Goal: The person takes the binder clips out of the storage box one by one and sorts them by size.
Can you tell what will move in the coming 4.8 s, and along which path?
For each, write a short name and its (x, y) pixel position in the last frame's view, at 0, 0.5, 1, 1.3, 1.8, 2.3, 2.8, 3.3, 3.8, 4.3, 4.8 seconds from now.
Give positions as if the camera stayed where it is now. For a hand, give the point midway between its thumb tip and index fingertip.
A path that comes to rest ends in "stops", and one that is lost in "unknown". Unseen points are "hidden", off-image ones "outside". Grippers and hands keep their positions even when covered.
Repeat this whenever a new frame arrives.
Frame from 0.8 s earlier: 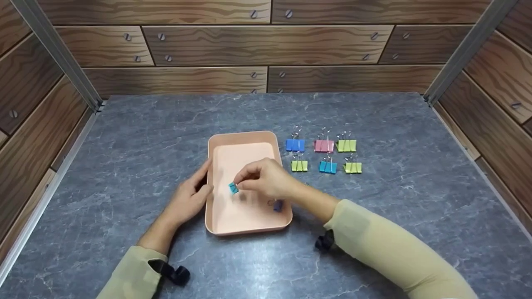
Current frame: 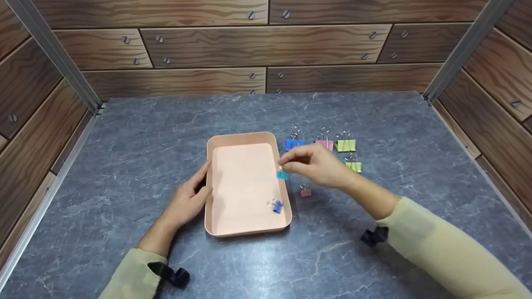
small teal binder clip: (283, 174) (307, 178) (320, 184) (325, 188) (327, 190) (329, 191) (329, 191) (329, 192) (329, 192) (329, 192) hidden
right hand: (289, 171) (312, 172) (324, 178) (329, 182) (331, 184) (332, 185) (332, 186) (334, 183) (332, 171) (300, 170) (278, 191)

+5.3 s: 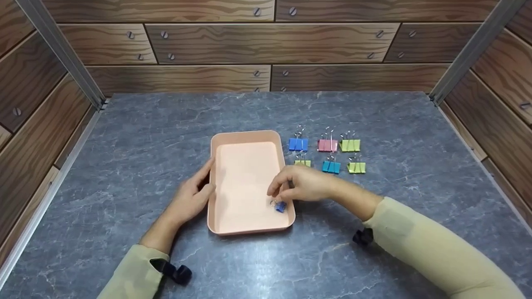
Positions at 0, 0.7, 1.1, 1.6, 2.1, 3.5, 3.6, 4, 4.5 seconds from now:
small blue binder clip: (280, 206) (280, 207) (280, 207) (279, 206) (274, 202) (322, 180) (328, 180) (344, 182) (353, 187)
right hand: (281, 200) (282, 204) (282, 204) (282, 204) (279, 199) (327, 177) (333, 177) (349, 178) (357, 182)

